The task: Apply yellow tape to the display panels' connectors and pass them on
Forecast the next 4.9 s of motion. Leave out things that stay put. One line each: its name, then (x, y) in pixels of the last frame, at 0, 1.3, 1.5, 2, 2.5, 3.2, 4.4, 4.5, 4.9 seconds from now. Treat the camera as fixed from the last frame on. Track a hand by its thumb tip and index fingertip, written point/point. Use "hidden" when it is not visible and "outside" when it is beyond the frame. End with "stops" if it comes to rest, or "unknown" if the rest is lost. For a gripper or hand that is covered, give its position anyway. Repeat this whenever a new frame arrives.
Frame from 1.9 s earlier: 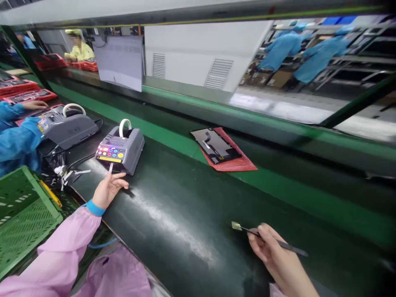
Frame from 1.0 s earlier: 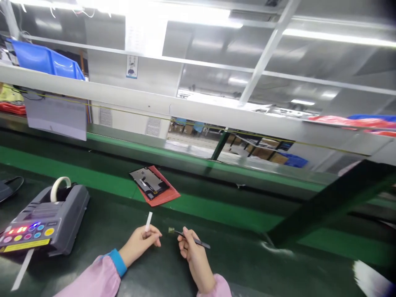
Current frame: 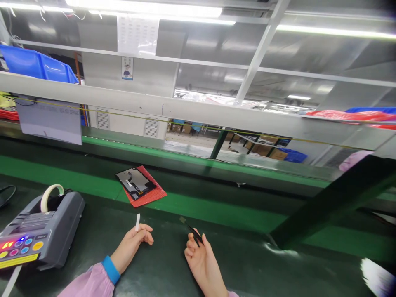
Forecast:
black tweezers: (194, 233) hidden hidden hidden (193, 240) (189, 239) stops
small yellow tape piece: (182, 219) hidden hidden hidden (181, 233) (176, 238) stops

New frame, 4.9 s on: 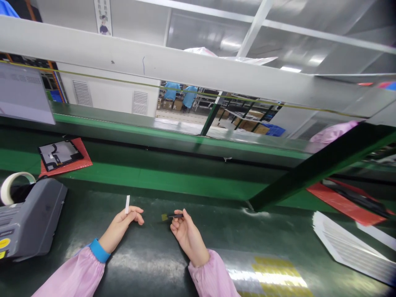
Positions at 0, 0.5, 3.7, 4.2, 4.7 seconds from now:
black tweezers: (176, 216) (176, 216) (182, 210) (182, 207) (183, 216)
small yellow tape piece: (164, 217) (164, 218) (168, 206) (171, 203) hidden
right hand: (184, 209)/(178, 213) (184, 209)/(178, 213) (185, 201)/(186, 210) (185, 202)/(188, 211) (184, 210)/(189, 216)

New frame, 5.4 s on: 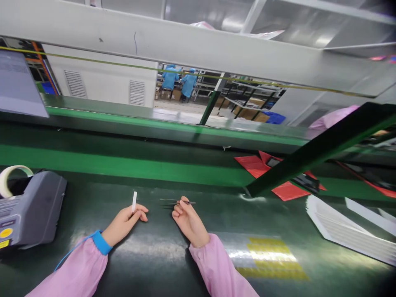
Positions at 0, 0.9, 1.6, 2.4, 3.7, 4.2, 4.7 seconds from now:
black tweezers: (178, 203) (176, 196) (175, 199) (178, 199) hidden hidden (174, 213)
white tape strip: (134, 201) (134, 199) (135, 200) (135, 200) (136, 201) (127, 210) (108, 230)
small yellow tape piece: hidden (161, 190) (163, 195) (163, 192) hidden hidden (153, 177)
display panel with flex cable: (294, 175) (294, 175) (294, 175) (294, 175) (241, 167) hidden hidden
red bubble wrap bag: (269, 176) (269, 176) (269, 176) (269, 176) (222, 163) (182, 151) (168, 173)
left hand: (144, 211)/(147, 214) (145, 210)/(145, 213) (146, 210)/(146, 214) (145, 210)/(147, 212) (145, 208)/(148, 213) (143, 213)/(145, 198) unknown
right hand: (181, 201)/(185, 201) (184, 195)/(181, 196) (182, 197)/(184, 200) (183, 197)/(179, 197) (205, 163)/(210, 157) (189, 156)/(190, 155) (171, 216)/(170, 224)

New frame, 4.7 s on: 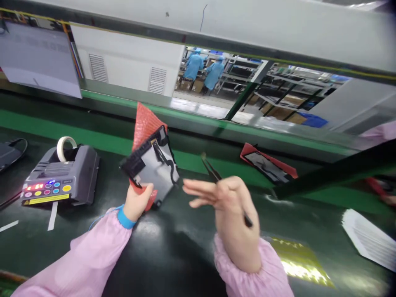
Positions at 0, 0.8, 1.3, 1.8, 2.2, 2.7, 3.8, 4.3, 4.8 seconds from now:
black tweezers: (226, 190) (212, 261) (240, 251) (222, 186) (191, 206) (188, 277) (184, 285) stops
white tape strip: (137, 203) (102, 230) (120, 245) (117, 246) (112, 252) (113, 280) outside outside outside
small yellow tape piece: (204, 156) hidden hidden hidden (164, 188) (155, 273) (152, 278) stops
display panel with flex cable: hidden (150, 236) (176, 241) (197, 265) (149, 234) (155, 227) stops
red bubble wrap bag: (192, 162) (152, 211) (158, 233) (153, 243) (150, 233) (154, 224) stops
right hand: (226, 191)/(218, 200) (195, 270)/(206, 272) (204, 238)/(238, 251) (184, 200)/(206, 185) (181, 196)/(180, 199) (187, 268)/(184, 275) (172, 279)/(178, 292) stops

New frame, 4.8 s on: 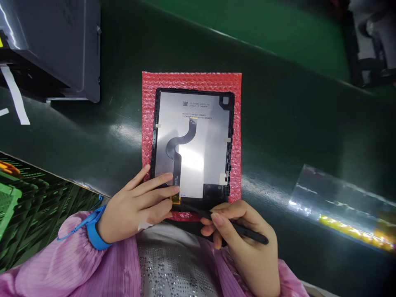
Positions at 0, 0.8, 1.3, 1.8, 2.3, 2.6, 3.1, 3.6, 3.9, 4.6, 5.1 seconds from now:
black tweezers: (229, 224) (229, 225) (229, 224) (255, 226) (255, 267) (226, 170) (196, 142) (201, 108) outside outside (386, 15)
white tape strip: (144, 226) (140, 229) (143, 232) (167, 217) (179, 264) (168, 205) (170, 151) (165, 146) (163, 144) (163, 144) hidden
display panel with flex cable: (373, 40) (373, 40) (373, 40) (373, 40) (373, 40) (373, 40) (373, 40) (373, 40) outside outside hidden
red bubble wrap bag: hidden hidden hidden hidden hidden hidden hidden hidden outside outside (269, 47)
left hand: (169, 209)/(169, 206) (169, 209)/(169, 207) (168, 208)/(171, 206) (168, 206)/(181, 200) (184, 277)/(188, 287) (180, 247)/(189, 252) (172, 213)/(184, 212) (162, 178)/(168, 165) (164, 180)/(173, 166) (160, 45)/(163, 37) outside
right hand: (211, 214)/(218, 226) (210, 212)/(217, 225) (209, 214)/(216, 225) (243, 217)/(245, 222) (197, 255)/(248, 283) (174, 218)/(215, 192) (166, 157)/(194, 153) (165, 134)/(191, 128) (218, 42)/(231, 22) outside (265, 37)/(323, 7)

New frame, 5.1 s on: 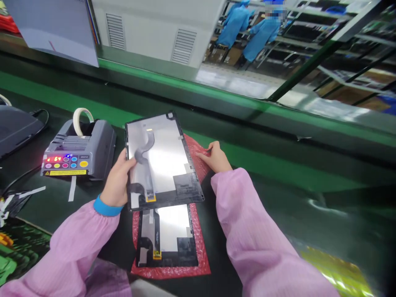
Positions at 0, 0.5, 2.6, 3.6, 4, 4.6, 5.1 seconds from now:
black tweezers: (212, 167) (246, 223) outside outside outside outside (204, 295)
display panel with flex cable: (162, 161) (165, 162) (175, 216) stops
red bubble wrap bag: (197, 158) (209, 204) (171, 213) stops
small yellow tape piece: hidden hidden (227, 268) (189, 265) (175, 265) (175, 265) (170, 261)
white tape strip: (72, 189) (72, 189) (72, 189) (72, 189) (72, 189) (101, 238) (130, 288)
left hand: (141, 158)/(140, 145) (121, 160)/(127, 144) (61, 191)/(92, 197) (92, 200)/(109, 207) (134, 241)/(145, 233) (133, 251)/(149, 248) (157, 267)/(168, 260)
right hand: (196, 152)/(211, 148) (219, 209)/(240, 217) (256, 281)/outside (200, 285)/(204, 296) (196, 284)/(201, 293) (196, 285)/(201, 293) (189, 283)/(192, 285)

